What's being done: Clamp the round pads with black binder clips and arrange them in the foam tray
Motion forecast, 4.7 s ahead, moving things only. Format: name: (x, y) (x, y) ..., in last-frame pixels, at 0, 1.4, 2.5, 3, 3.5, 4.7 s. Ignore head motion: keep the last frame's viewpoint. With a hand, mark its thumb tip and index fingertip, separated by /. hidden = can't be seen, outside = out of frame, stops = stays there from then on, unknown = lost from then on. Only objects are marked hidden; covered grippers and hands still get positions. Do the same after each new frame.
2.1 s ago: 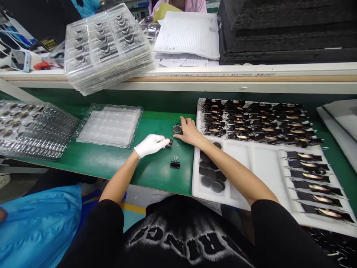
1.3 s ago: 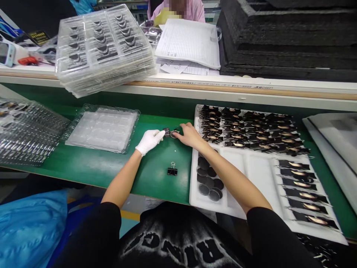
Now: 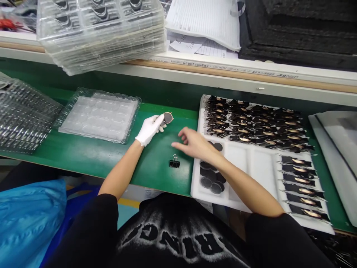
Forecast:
gold watch case with round black pad: (168, 118) (174, 136) (174, 130) (175, 131) (175, 130) (183, 136)
black binder clip: (162, 121) (167, 134) (169, 130) (170, 130) (170, 129) (175, 134)
black binder clip: (175, 164) (184, 131) (181, 130) (181, 131) (181, 130) (190, 137)
left hand: (164, 115)/(165, 121) (170, 117)/(172, 131) (172, 124)/(169, 128) (172, 124)/(170, 128) (173, 123)/(171, 128) (181, 130)/(178, 136)
right hand: (171, 145)/(176, 137) (179, 115)/(183, 130) (191, 118)/(184, 130) (190, 117)/(184, 131) (191, 116)/(185, 129) (194, 118)/(192, 137)

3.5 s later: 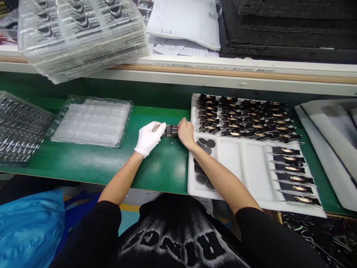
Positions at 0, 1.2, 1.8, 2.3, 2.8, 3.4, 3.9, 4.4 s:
gold watch case with round black pad: (168, 130) (175, 135) (175, 135) (175, 136) (175, 135) (176, 138) (241, 146) (245, 136)
black binder clip: (164, 130) (169, 135) (170, 136) (169, 136) (170, 136) (170, 137) (235, 145) (240, 135)
black binder clip: (175, 130) (182, 136) (182, 135) (182, 136) (182, 136) (186, 140) (253, 149) (257, 139)
left hand: (165, 124)/(164, 129) (173, 130)/(171, 136) (175, 130)/(173, 135) (174, 131)/(173, 136) (174, 131)/(173, 136) (178, 136)/(176, 138) (250, 154)/(244, 146) (260, 144)/(250, 138)
right hand: (183, 115)/(178, 129) (185, 118)/(185, 136) (188, 121)/(184, 136) (188, 122)/(183, 137) (188, 120)/(182, 135) (186, 143)/(183, 138) (276, 185)/(283, 175) (244, 188)/(241, 177)

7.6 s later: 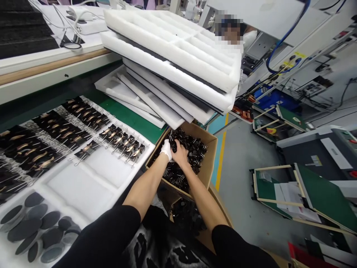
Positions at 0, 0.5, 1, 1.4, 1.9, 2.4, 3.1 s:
handful of black binder clips: (175, 144) (172, 145) (174, 143) (183, 145) (179, 148) outside outside
right hand: (172, 148)/(175, 139) (177, 139)/(181, 137) (172, 140)/(175, 140) (180, 145)/(188, 141) (173, 153)/(183, 142) unknown

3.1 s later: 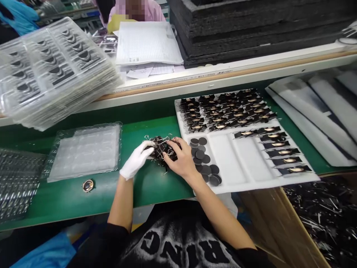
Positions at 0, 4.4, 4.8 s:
right hand: (165, 153)/(167, 143) (325, 205)/(332, 208) (330, 205)/(337, 208)

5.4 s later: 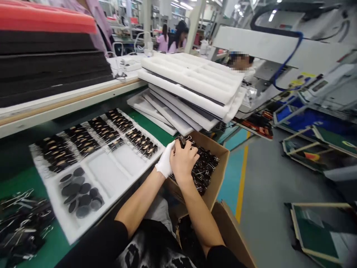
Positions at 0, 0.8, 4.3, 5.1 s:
handful of black binder clips: (184, 144) outside hidden hidden
handful of black binder clips: hidden hidden (198, 169) (188, 142)
left hand: (176, 141)/(182, 141) outside (202, 159)/(203, 167) unknown
right hand: (175, 149)/(175, 141) outside (193, 166)/(195, 166) (172, 150)/(172, 148)

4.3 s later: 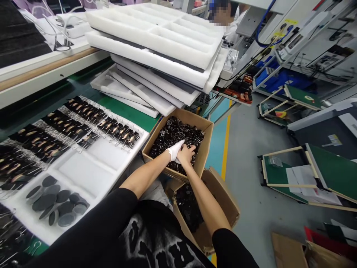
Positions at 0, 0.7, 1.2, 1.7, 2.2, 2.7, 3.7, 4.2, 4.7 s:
handful of black binder clips: (185, 147) (169, 124) (6, 185) outside outside outside stops
right hand: (180, 147)/(182, 146) (153, 137)/(153, 134) outside outside outside outside outside outside (52, 256)/(41, 244)

